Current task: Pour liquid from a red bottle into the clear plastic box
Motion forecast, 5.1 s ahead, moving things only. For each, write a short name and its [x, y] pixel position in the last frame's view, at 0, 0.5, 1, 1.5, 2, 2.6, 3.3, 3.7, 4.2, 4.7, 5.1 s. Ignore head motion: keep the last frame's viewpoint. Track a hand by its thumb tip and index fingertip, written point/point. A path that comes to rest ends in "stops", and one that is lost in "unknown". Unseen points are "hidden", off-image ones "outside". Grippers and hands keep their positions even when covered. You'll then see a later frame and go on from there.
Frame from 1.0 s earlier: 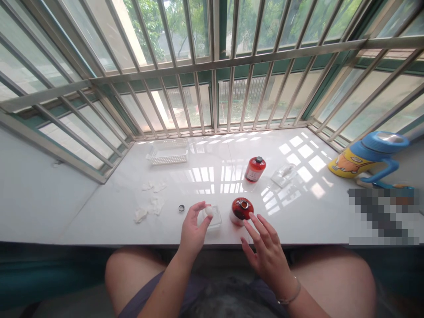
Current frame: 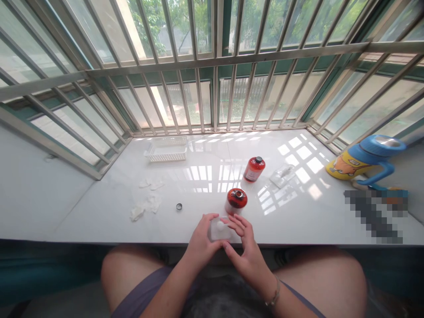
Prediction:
white cotton ball: [221, 226] [221, 227] [221, 227] [220, 226] [221, 224] [269, 213] [281, 201] [290, 192] stops
small clear plastic box: [221, 230] [222, 230] [221, 230] [220, 230] [222, 228] [265, 217] [283, 199] [291, 194] stops
black bottle cap: [179, 207] [179, 207] [179, 207] [179, 207] [179, 207] [179, 207] [190, 208] [224, 225] [243, 199] [236, 193] [235, 195]
left hand: [225, 241]/[219, 217] [226, 241]/[218, 217] [223, 241]/[218, 217] [221, 238]/[218, 218] [221, 234]/[216, 217] [180, 212]/[179, 205] [192, 210]/[191, 212] [221, 226]/[222, 235] [228, 217]/[221, 201] [243, 206]/[240, 189] [243, 208]/[241, 191]
right hand: [228, 242]/[235, 219] [233, 242]/[237, 222] [229, 240]/[235, 220] [221, 230]/[231, 214] [221, 228]/[231, 222] [268, 217]/[288, 213] [275, 212]/[282, 204] [225, 230]/[221, 221] [247, 207]/[242, 197] [241, 198]/[233, 189] [239, 199]/[231, 191]

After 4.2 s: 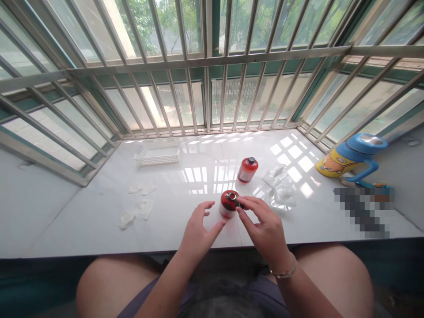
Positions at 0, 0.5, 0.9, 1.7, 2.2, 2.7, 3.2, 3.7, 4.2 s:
dark red bottle: [229, 203] [229, 202] [229, 204] [230, 205] [231, 205] [230, 204] [232, 205] [253, 194] [257, 193]
black bottle cap: [237, 202] [229, 196] [229, 198] [230, 198] [232, 200] [229, 199] [232, 200] [261, 185] [263, 184]
left hand: [222, 221]/[215, 204] [237, 209]/[234, 191] [237, 211]/[235, 193] [237, 213]/[232, 193] [238, 212]/[231, 193] [235, 210]/[228, 193] [233, 212]/[226, 192] [250, 280]/[258, 266] [221, 277]/[223, 278]
right hand: [241, 210]/[236, 200] [234, 201]/[226, 192] [233, 202]/[224, 194] [240, 210]/[246, 195] [233, 206]/[241, 191] [228, 203]/[240, 197] [230, 203]/[240, 199] [257, 189]/[267, 182] [252, 160]/[255, 156]

